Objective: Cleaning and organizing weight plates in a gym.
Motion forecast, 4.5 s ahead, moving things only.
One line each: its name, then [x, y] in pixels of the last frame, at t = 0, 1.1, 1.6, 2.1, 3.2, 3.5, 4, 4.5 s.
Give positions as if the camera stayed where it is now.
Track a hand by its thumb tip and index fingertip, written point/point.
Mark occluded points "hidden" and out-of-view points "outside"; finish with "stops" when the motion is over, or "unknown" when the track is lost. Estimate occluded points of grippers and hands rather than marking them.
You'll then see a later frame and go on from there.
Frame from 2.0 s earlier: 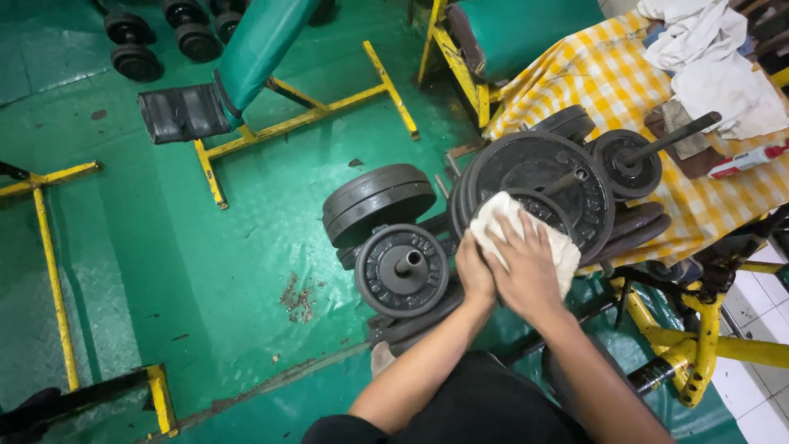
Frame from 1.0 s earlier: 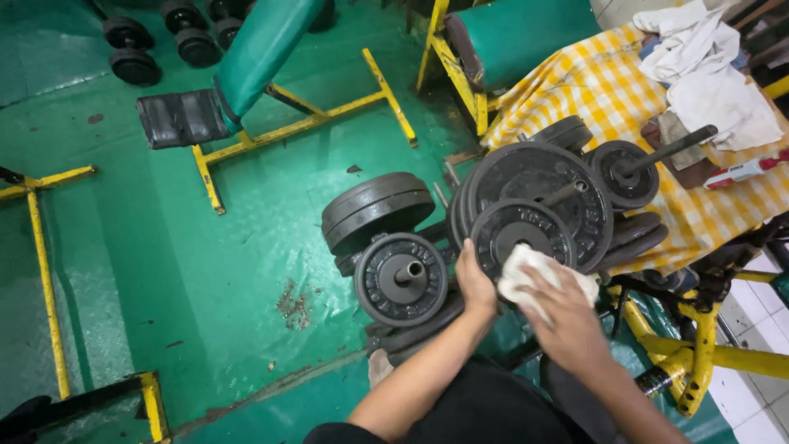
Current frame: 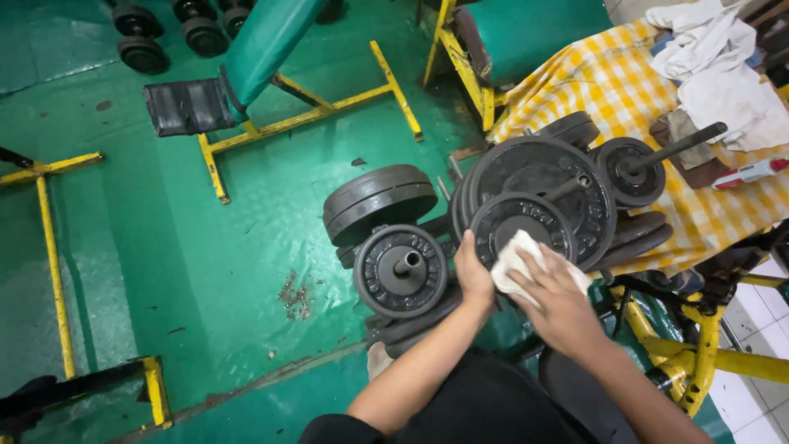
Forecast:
cream cleaning cloth: [528, 266] [528, 241] [573, 242] [541, 261] [514, 219] [538, 225] [514, 268] [527, 249]
left hand: [464, 234]/[487, 229] [465, 229]/[485, 223] [468, 228]/[483, 224] [458, 221]/[479, 216] [451, 222]/[466, 210] [466, 219]/[482, 220] [474, 221]/[490, 225] [474, 221]/[489, 232]
right hand: [516, 300]/[508, 270] [485, 249]/[484, 221] [541, 237]/[547, 214] [529, 287]/[524, 258] [467, 219]/[470, 184] [531, 215]/[536, 202] [490, 259]/[493, 240] [487, 256]/[486, 237]

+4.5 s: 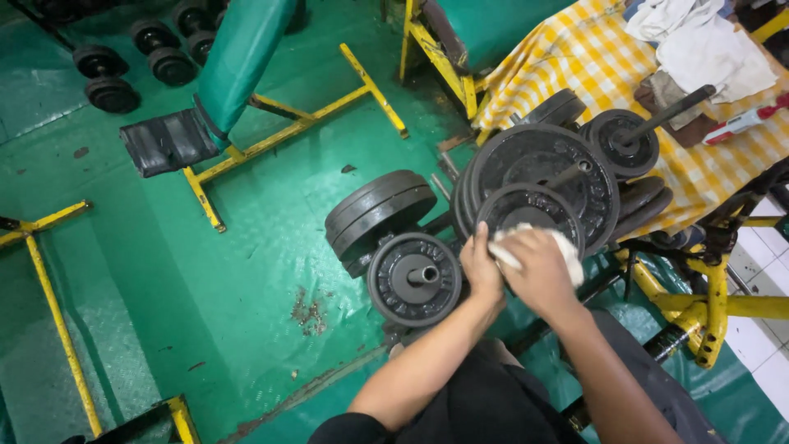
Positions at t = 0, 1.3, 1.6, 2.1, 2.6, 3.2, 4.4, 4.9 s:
cream cleaning cloth: [542, 250] [570, 216] [569, 259] [552, 239] [551, 261] [546, 251] [592, 266] [514, 240]
left hand: [482, 225]/[498, 234] [476, 221]/[492, 219] [474, 221]/[492, 220] [473, 218]/[491, 219] [472, 219]/[491, 215] [480, 218]/[496, 224] [477, 220]/[493, 218] [479, 221]/[497, 225]
right hand: [502, 263]/[498, 243] [520, 220]/[516, 204] [540, 296]/[527, 278] [523, 247]/[521, 226] [534, 260]/[530, 235] [505, 255]/[502, 230] [587, 250]/[597, 237] [505, 220]/[507, 201]

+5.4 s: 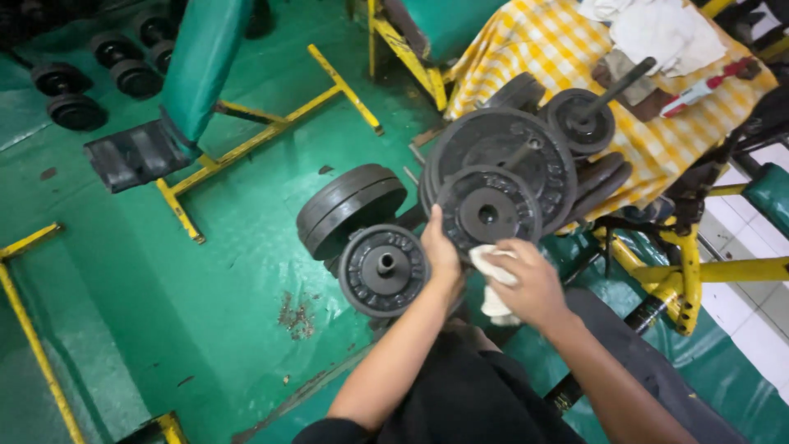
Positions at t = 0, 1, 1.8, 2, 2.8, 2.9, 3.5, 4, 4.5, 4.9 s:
cream cleaning cloth: [497, 284] [500, 201] [557, 166] stops
medium black weight plate: [488, 215] [484, 249] [540, 284] [538, 313] [399, 264] [398, 265] [401, 263] [402, 260] [407, 258] [411, 258]
left hand: [432, 210]/[453, 207] [456, 250]/[448, 256] [482, 287]/[473, 286] [483, 316]/[475, 322] [348, 274]/[354, 271] [350, 271]/[353, 272] [366, 262]/[359, 280] [369, 266]/[361, 285] [372, 265]/[360, 280] [367, 261]/[350, 274]
right hand: [488, 277]/[483, 256] [505, 166]/[494, 167] [564, 174]/[556, 162] [538, 258]/[510, 241] [427, 215]/[425, 214] [429, 223]/[429, 217] [436, 241]/[442, 236] [436, 239]/[443, 228] [441, 253]/[448, 232] [482, 275]/[480, 248]

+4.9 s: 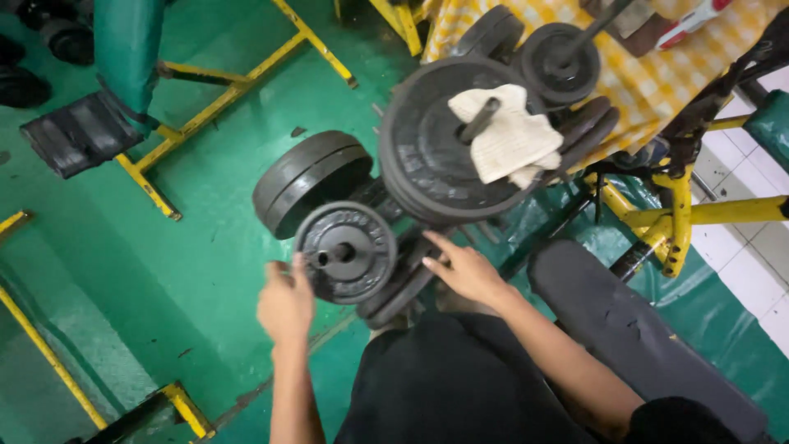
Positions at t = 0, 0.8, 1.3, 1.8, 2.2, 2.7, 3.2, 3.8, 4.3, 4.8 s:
cream cleaning cloth: [508, 134] [508, 134] [508, 134] [508, 134] [508, 134] [508, 134] [508, 134] [508, 134] [546, 168] [543, 178]
small black weight plate: [558, 63] [558, 63] [558, 63] [558, 63] [521, 99] [538, 80] outside [441, 220] [402, 183] [413, 168]
left hand: [301, 258]/[288, 272] [475, 254]/[471, 245] [515, 209]/[509, 197] [548, 26]/[544, 28] [493, 101]/[473, 76] [503, 73]/[485, 61] outside [385, 209]/[401, 197] [358, 179]/[366, 171] [373, 164]/[358, 152]
right hand: [426, 263]/[427, 232] [523, 249]/[518, 232] [524, 247]/[525, 233] [583, 110]/[584, 102] [548, 94]/[555, 86] [570, 70]/[570, 64] outside [509, 158]/[517, 134] [567, 178]/[561, 166] [561, 176]/[553, 172]

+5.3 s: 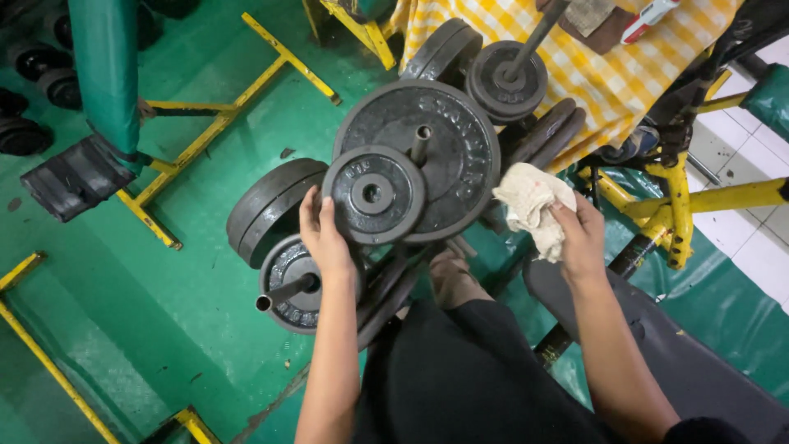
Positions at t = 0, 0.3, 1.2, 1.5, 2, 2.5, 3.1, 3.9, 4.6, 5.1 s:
cream cleaning cloth: [535, 206] [560, 226] [539, 156] [525, 159] [551, 150] [677, 147] [462, 262] [450, 238] [536, 195] [526, 163]
small black weight plate: [372, 194] [389, 196] [389, 196] [389, 196] [389, 196] [389, 196] [389, 196] hidden hidden hidden
small black weight plate: [508, 78] [508, 78] [503, 101] [498, 104] [519, 85] [653, 18] [396, 217] [385, 199] [390, 205] [390, 205]
black Sports Authority weight plate: hidden hidden hidden hidden hidden hidden [515, 90] [515, 90] [515, 90] [486, 127]
left hand: [326, 201]/[319, 186] [339, 211]/[305, 187] [479, 96]/[440, 100] [490, 86]/[447, 89] [492, 55]/[476, 63] outside [358, 193]/[347, 185] [355, 177]/[342, 172] [489, 172]/[470, 146] [468, 112]/[441, 134]
right hand: [555, 203]/[545, 191] [577, 221]/[573, 210] [514, 123]/[525, 97] [508, 117]/[516, 112] [536, 103]/[544, 102] [668, 67]/[654, 27] [433, 208]/[438, 202] [425, 188]/[447, 175] [531, 149]/[534, 148] [512, 121]/[520, 119]

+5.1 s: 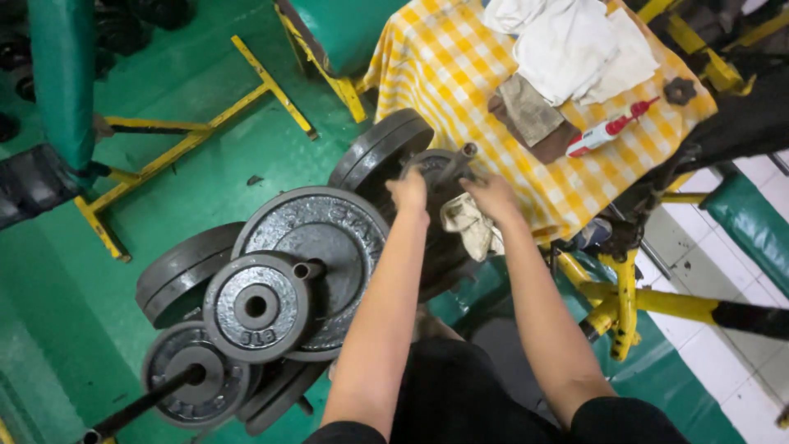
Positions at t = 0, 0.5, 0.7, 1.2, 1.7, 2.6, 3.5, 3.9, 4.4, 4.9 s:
cream cleaning cloth: [472, 226] [467, 218] [475, 218] [535, 208] [388, 362] [375, 316] [487, 211] [484, 212] [494, 206] [564, 210]
black Sports Authority weight plate: [436, 183] [432, 182] [431, 182] [474, 140] [323, 291] [314, 251] [271, 309] stops
small black lettered weight plate: hidden hidden hidden hidden [431, 186] [431, 186] [444, 186] [442, 188] [449, 180] [496, 163]
left hand: [417, 166]/[393, 181] [418, 167]/[393, 177] [414, 170]/[389, 174] [416, 147]/[393, 121] [252, 306]/[240, 280] [255, 270]/[229, 240] [446, 200]/[406, 208] [440, 204]/[412, 214] [446, 198]/[433, 199] [458, 210]/[452, 210]
right hand: [460, 182]/[473, 178] [458, 180]/[473, 188] [461, 178]/[474, 184] [539, 140]/[547, 134] [377, 302]/[388, 297] [356, 260]/[372, 264] [474, 180]/[469, 179] [471, 180]/[466, 177] [478, 167]/[474, 166] [555, 143]/[554, 129]

